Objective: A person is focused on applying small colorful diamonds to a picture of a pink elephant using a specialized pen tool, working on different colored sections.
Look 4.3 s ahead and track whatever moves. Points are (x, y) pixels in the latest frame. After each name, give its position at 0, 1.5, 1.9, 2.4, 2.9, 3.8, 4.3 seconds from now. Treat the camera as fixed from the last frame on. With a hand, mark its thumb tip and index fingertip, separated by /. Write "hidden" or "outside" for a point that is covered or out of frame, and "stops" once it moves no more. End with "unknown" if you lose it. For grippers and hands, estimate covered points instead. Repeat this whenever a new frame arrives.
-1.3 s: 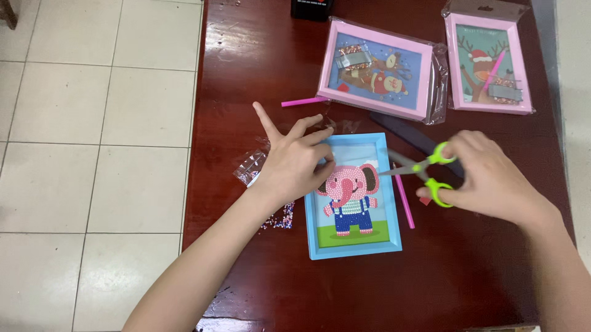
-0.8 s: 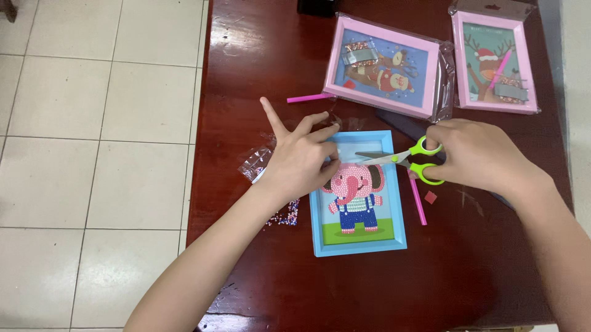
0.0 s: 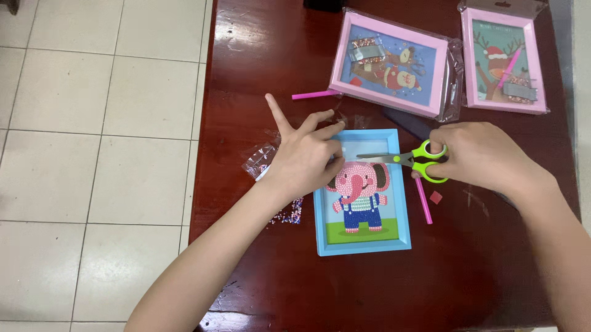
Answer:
green-handled scissors: (403, 159) (394, 159) (393, 159) (393, 158) (395, 158) (392, 166) (386, 163)
right hand: (437, 168)/(443, 159) (414, 177)/(431, 158) (419, 170)/(432, 158) (410, 177)/(432, 156) (407, 185)/(442, 168) (418, 187)/(441, 167) (418, 180)/(432, 169)

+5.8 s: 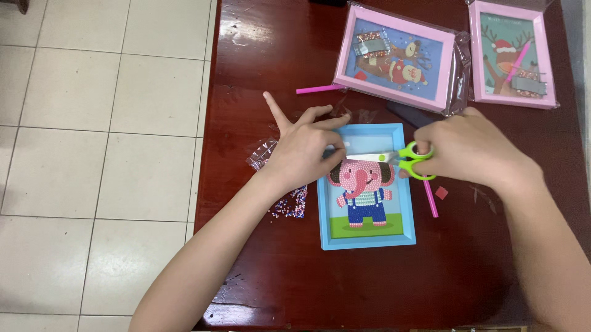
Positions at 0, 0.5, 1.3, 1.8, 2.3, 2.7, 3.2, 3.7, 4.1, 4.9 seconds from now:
green-handled scissors: (390, 157) (391, 154) (384, 165) (382, 167) (375, 170) (375, 172) (415, 174) (403, 121) (434, 127) (445, 135)
left hand: (346, 152)/(339, 159) (339, 155)/(338, 155) (334, 154)/(331, 155) (330, 147)/(327, 146) (325, 143)/(324, 142) (316, 122)/(315, 126) (317, 115)/(311, 120) (344, 157)/(343, 142) (346, 148)/(347, 142) (347, 150)/(358, 137)
right hand: (416, 170)/(439, 165) (364, 176)/(372, 171) (353, 177)/(363, 167) (353, 180)/(363, 170) (352, 184)/(364, 171) (351, 185)/(363, 173) (375, 176)/(380, 164) (395, 136)/(411, 140) (440, 144)/(461, 146) (452, 151)/(462, 136)

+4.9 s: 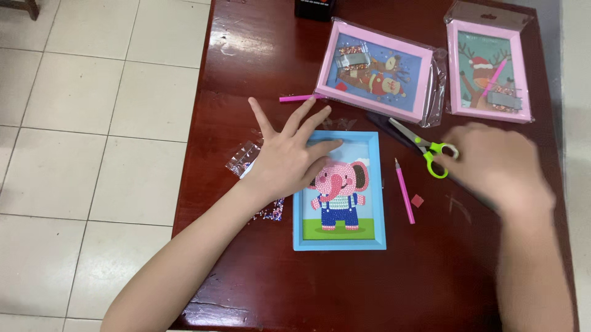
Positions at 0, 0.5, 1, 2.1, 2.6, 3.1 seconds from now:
left hand: (327, 157)/(339, 144) (319, 155)/(326, 152) (316, 153)/(331, 146) (317, 178)/(339, 151) (318, 172)/(339, 150) (322, 163)/(340, 149)
right hand: (429, 161)/(440, 146) (353, 204)/(347, 153) (333, 204)/(336, 143) (346, 211)/(361, 149) (349, 221)/(365, 159) (352, 217)/(363, 158)

